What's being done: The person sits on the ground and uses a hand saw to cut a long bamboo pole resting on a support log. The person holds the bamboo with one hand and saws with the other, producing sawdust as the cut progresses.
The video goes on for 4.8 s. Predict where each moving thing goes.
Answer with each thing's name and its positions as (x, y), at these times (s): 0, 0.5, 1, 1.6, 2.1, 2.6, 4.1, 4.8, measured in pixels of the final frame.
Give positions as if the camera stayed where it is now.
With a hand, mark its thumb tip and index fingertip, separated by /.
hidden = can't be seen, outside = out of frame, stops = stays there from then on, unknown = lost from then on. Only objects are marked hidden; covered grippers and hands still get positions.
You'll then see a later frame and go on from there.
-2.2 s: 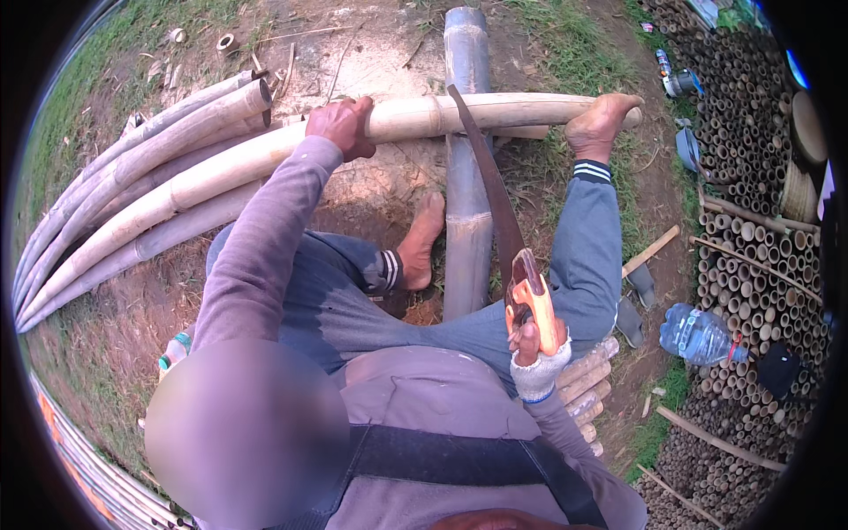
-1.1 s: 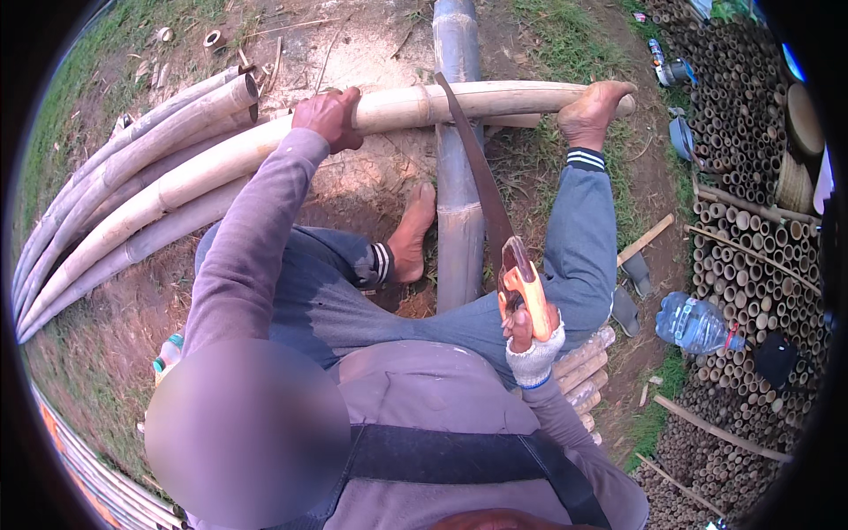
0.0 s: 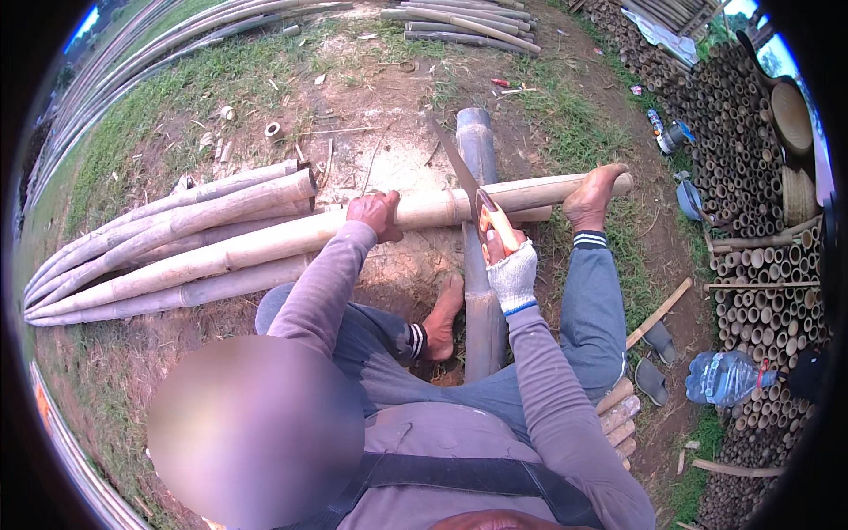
left hand: (391, 238)/(381, 208) (324, 245)/(317, 235) (328, 302)/(321, 277) (402, 317)/(411, 279) (520, 321)/(501, 267) (517, 329)/(528, 301) (415, 238)/(406, 203) (413, 236)/(405, 201)
right hand: (483, 231)/(489, 234) (543, 254)/(553, 250) (519, 277)/(528, 274) (572, 243)/(580, 240) (571, 245)/(599, 236) (575, 247)/(599, 235) (483, 244)/(497, 232) (592, 229)/(597, 237)

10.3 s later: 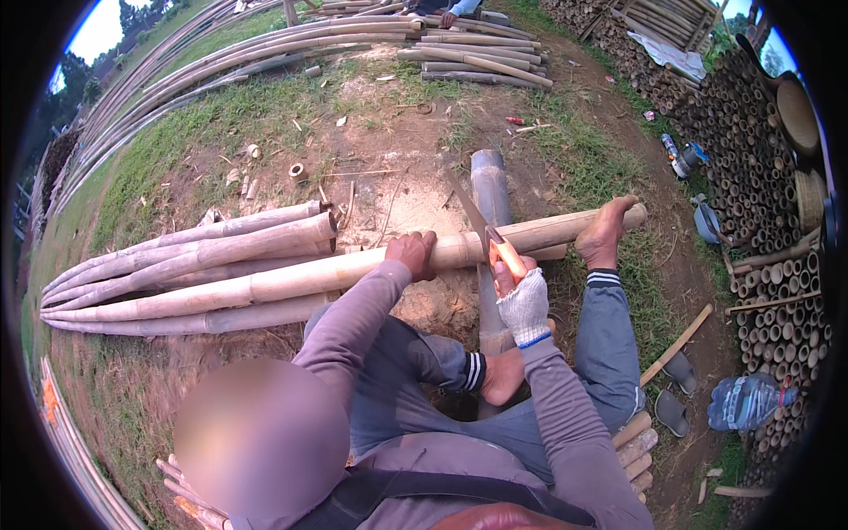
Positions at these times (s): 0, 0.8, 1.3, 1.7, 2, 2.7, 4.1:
right hand: (501, 266)/(512, 265) (507, 288)/(517, 287) (496, 265)/(506, 265) (498, 278)/(506, 278) (496, 277)/(505, 278) (496, 278)/(507, 278) (503, 275)/(507, 277)

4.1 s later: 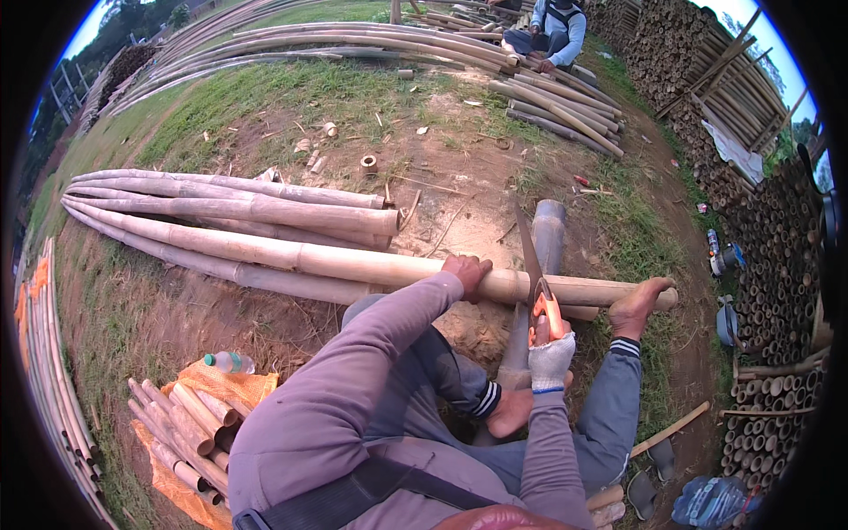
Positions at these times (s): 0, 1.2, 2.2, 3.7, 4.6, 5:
right hand: (543, 319)/(545, 322) (532, 316)/(542, 318) (536, 326)/(543, 319) (536, 327)/(542, 321) (536, 329)/(542, 324) (543, 296)/(550, 302)

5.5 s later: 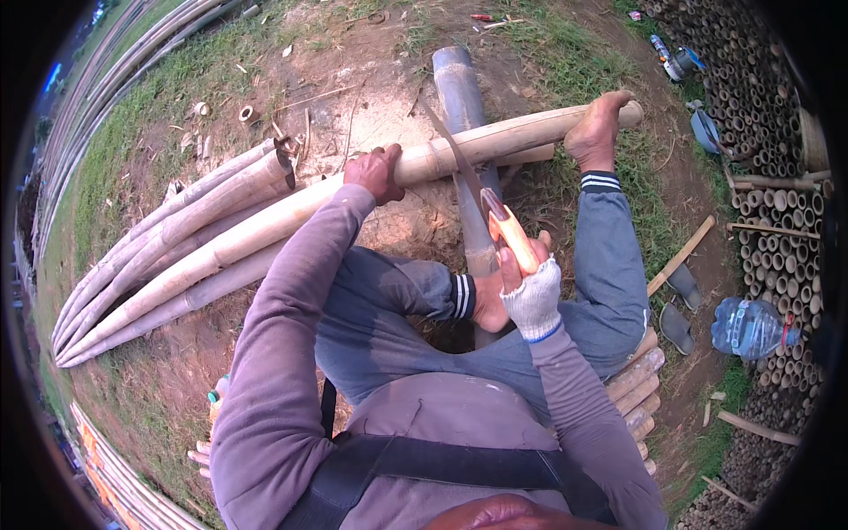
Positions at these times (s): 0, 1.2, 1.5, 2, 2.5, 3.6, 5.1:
hand saw with orange handle: (482, 193) (484, 185) (494, 208) (479, 166) (466, 140) stops
left hand: (399, 195)/(393, 163) (403, 191)/(398, 157) (399, 193)/(395, 160) (401, 184)/(398, 151) (405, 189)/(401, 155) (362, 172)/(343, 161) (363, 172)/(341, 163)
right hand: (505, 253)/(517, 240) (500, 241)/(511, 233) (519, 276)/(524, 268) (495, 217)/(509, 215) (478, 178)/(492, 174) (605, 185)/(612, 200) (605, 186)/(619, 201)

